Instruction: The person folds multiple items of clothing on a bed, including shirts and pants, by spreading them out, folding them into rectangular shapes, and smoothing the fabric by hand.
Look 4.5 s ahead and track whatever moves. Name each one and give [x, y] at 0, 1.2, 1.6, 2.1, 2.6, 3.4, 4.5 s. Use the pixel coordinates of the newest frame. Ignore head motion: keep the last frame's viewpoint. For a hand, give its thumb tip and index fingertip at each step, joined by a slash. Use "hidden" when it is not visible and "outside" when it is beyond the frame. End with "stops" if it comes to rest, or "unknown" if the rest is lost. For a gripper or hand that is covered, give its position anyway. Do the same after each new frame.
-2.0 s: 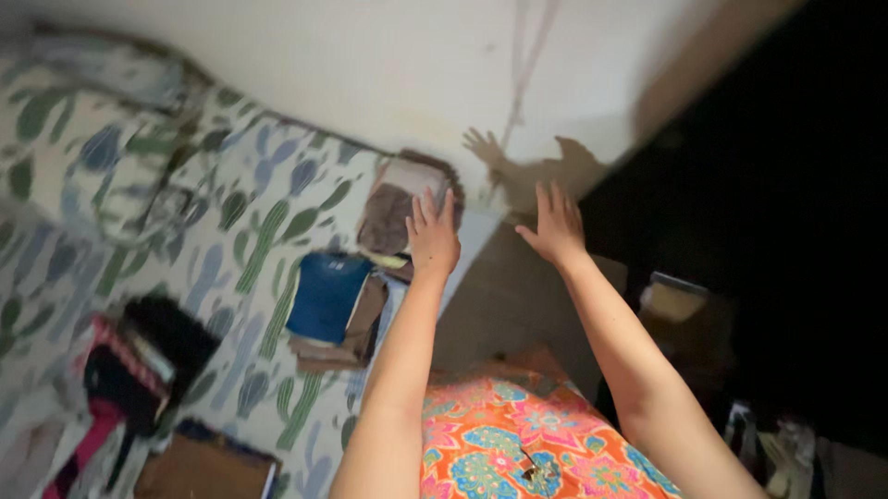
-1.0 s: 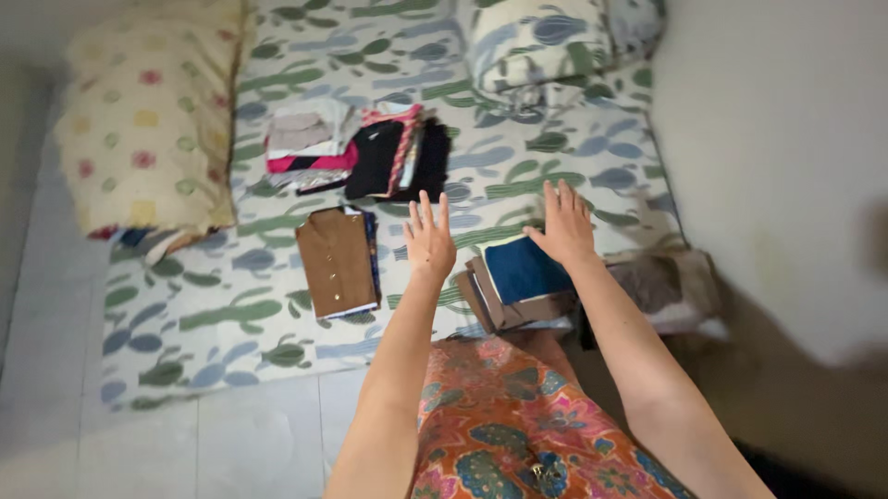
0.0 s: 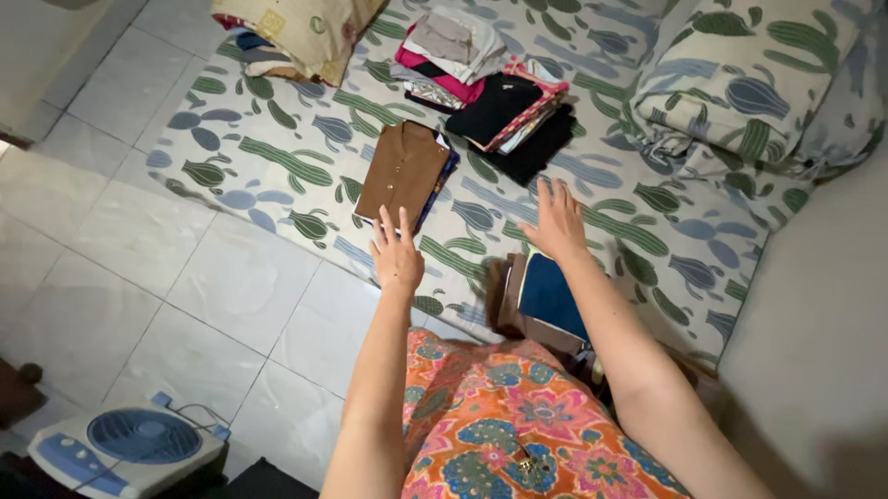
stack of folded shirts topped by a tan buttoned shirt: [405, 176] [405, 176] [405, 176] [405, 176] [407, 165] [388, 173] [357, 196]
left hand: [414, 253]/[400, 209] [423, 226]/[438, 186] [451, 252]/[460, 221] [422, 214]/[423, 197] [391, 179]/[385, 175] [370, 180]/[368, 178] [445, 218]/[454, 204]
right hand: [521, 225]/[544, 179] [483, 269]/[520, 249] [488, 287]/[518, 275] [452, 227]/[479, 223] [411, 189]/[438, 187] [393, 199]/[406, 198] [486, 239]/[503, 234]

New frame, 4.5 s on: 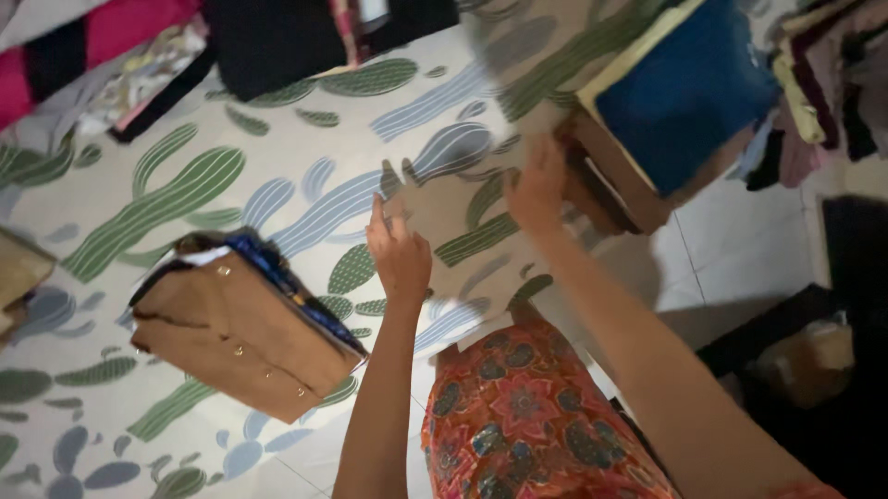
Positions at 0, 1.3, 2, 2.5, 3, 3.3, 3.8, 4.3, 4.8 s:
folded blue T-shirt: [687, 97] [439, 181] [430, 165] [431, 176] [411, 137] [428, 157] [432, 176] [422, 169] [424, 155]
folded pale yellow shirt: [610, 80] [381, 213] [369, 193] [357, 214] stops
left hand: [411, 236]/[394, 198] [419, 207]/[435, 188] [434, 255]/[409, 249] [428, 258]/[412, 248] [357, 244]/[348, 213] [415, 251]/[408, 254] [424, 268]/[412, 266] [358, 151]/[351, 143] [438, 172]/[414, 146]
right hand: [508, 173]/[529, 133] [515, 232]/[491, 209] [488, 212]/[500, 184] [485, 216]/[484, 214] [479, 181]/[473, 153] [489, 211]/[494, 206] [497, 223]/[506, 219] [444, 112]/[460, 107] [431, 173]/[434, 130]

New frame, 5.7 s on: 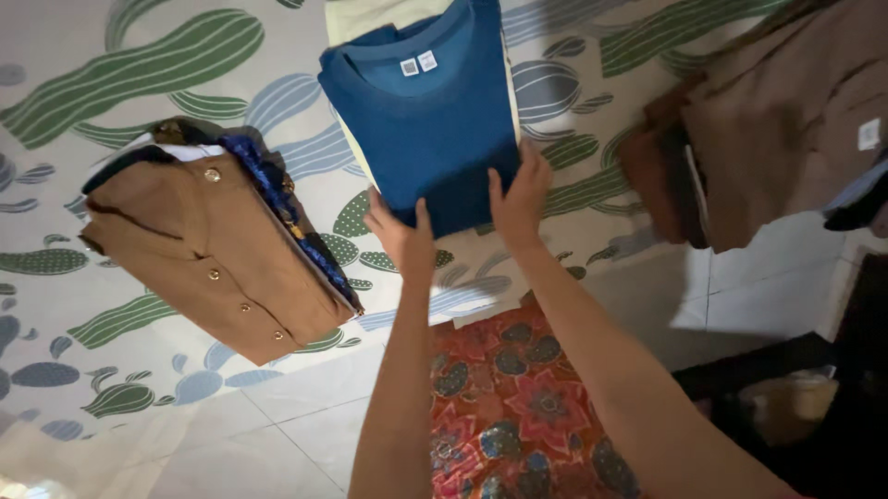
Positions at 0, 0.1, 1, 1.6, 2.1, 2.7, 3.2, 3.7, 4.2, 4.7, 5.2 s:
folded blue T-shirt: [427, 122] [427, 127] outside outside stops
folded pale yellow shirt: [358, 150] [359, 157] outside outside stops
folded brown pants: [788, 132] [788, 132] [788, 132] [814, 99] [790, 104] [412, 139] [205, 226] [223, 234] [248, 228] stops
navy striped long-sleeve shirt: hidden hidden hidden [785, 98] [785, 98] [785, 98] [785, 98] [785, 98] [785, 98] [785, 98] outside
left hand: [418, 199]/[364, 187] [413, 206]/[373, 198] outside [669, 156]/[658, 134] [671, 138]/[687, 148] [357, 180]/[387, 153] [168, 290]/[188, 249] [134, 349]/[159, 298] [260, 266]/[218, 246] [521, 162]/[518, 114] [641, 164]/[635, 126]
right hand: [494, 173]/[526, 143] [494, 177]/[524, 154] outside [737, 182]/[803, 131] [760, 160]/[788, 106] [411, 240]/[379, 209] [218, 335]/[169, 326] [216, 328]/[181, 310] [313, 244]/[308, 211] [681, 128]/[746, 88] [834, 104]/[846, 79]

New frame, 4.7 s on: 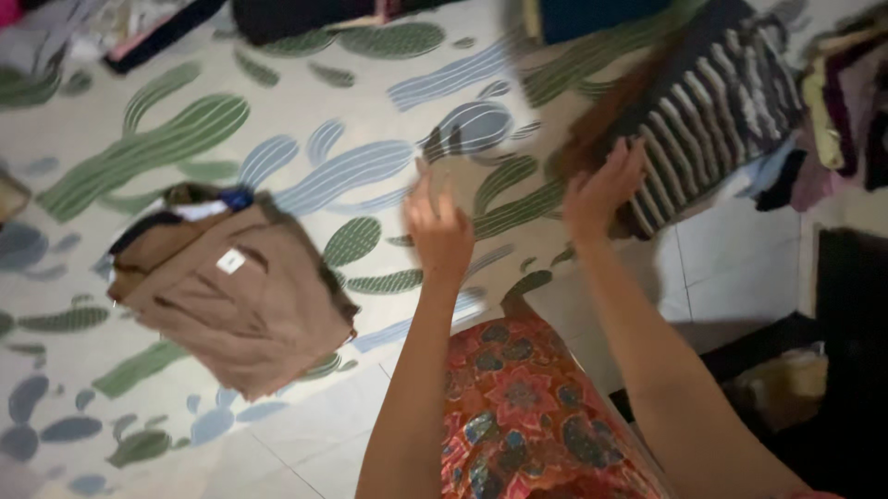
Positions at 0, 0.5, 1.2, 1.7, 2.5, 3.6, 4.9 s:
navy striped long-sleeve shirt: [710, 122] [768, 81] [354, 153] [331, 237] hidden hidden hidden
left hand: [457, 210]/[447, 175] [554, 202]/[544, 174] [322, 176]/[325, 166] [290, 341]/[271, 314] unknown
right hand: [586, 170]/[624, 138] [693, 143]/[697, 124] [475, 266]/[462, 255] [444, 208]/[423, 167] unknown

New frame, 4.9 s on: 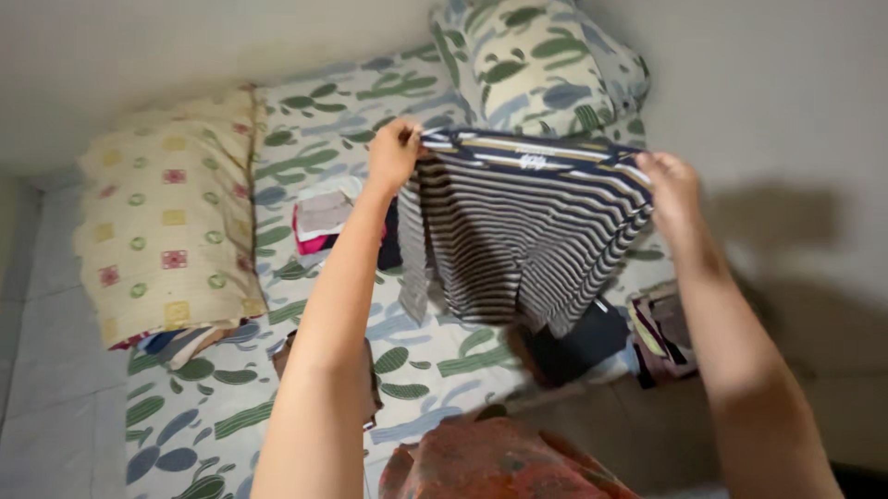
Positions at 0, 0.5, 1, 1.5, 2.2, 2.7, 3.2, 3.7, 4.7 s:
navy striped long-sleeve shirt: [524, 222] [508, 214] [504, 262] [490, 274] [486, 285] [490, 294] [488, 296] [485, 291] [481, 285]
left hand: [418, 135]/[417, 138] [458, 196]/[463, 191] [427, 262]/[426, 261] [405, 275]/[401, 265] [458, 338]/[458, 323] [461, 360]/[461, 361] [483, 358]/[485, 351] [495, 352]/[491, 349] [408, 338]/[404, 348]
right hand: [642, 158]/[637, 160] [578, 263]/[575, 261] [477, 327]/[479, 328] [438, 344]/[432, 343] [569, 300]/[572, 305] [585, 332]/[592, 337] [582, 315]/[580, 314] [572, 305]/[574, 302] [570, 289]/[571, 293]

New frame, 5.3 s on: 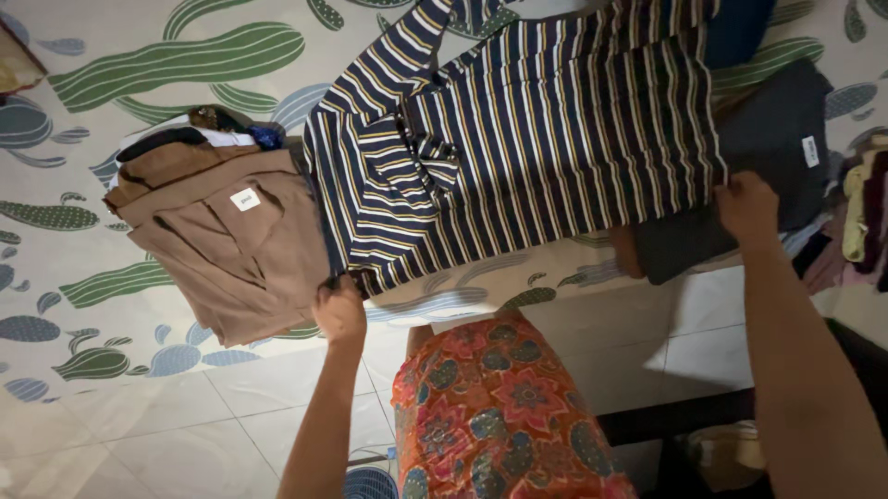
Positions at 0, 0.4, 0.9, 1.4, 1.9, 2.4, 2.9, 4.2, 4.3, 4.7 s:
navy striped long-sleeve shirt: [520, 146] [515, 145] [497, 166] [511, 160] [506, 150] [505, 150] [502, 148] [494, 136] [493, 128] [513, 155]
left hand: [352, 287]/[344, 281] [404, 274]/[397, 270] [342, 256]/[384, 251] [351, 251]/[388, 258] [400, 253]/[401, 248] [392, 264]/[388, 259] [385, 280]/[357, 288] [305, 89]/[299, 88] [285, 90]/[277, 92] [323, 152]/[320, 146]
right hand: [719, 184]/[730, 179] [495, 181]/[493, 177] [481, 94]/[476, 84] [665, 170]/[656, 171] [663, 181]/[677, 179] [687, 156]/[694, 146] [688, 157]/[690, 141] outside outside [682, 58]/[693, 43]

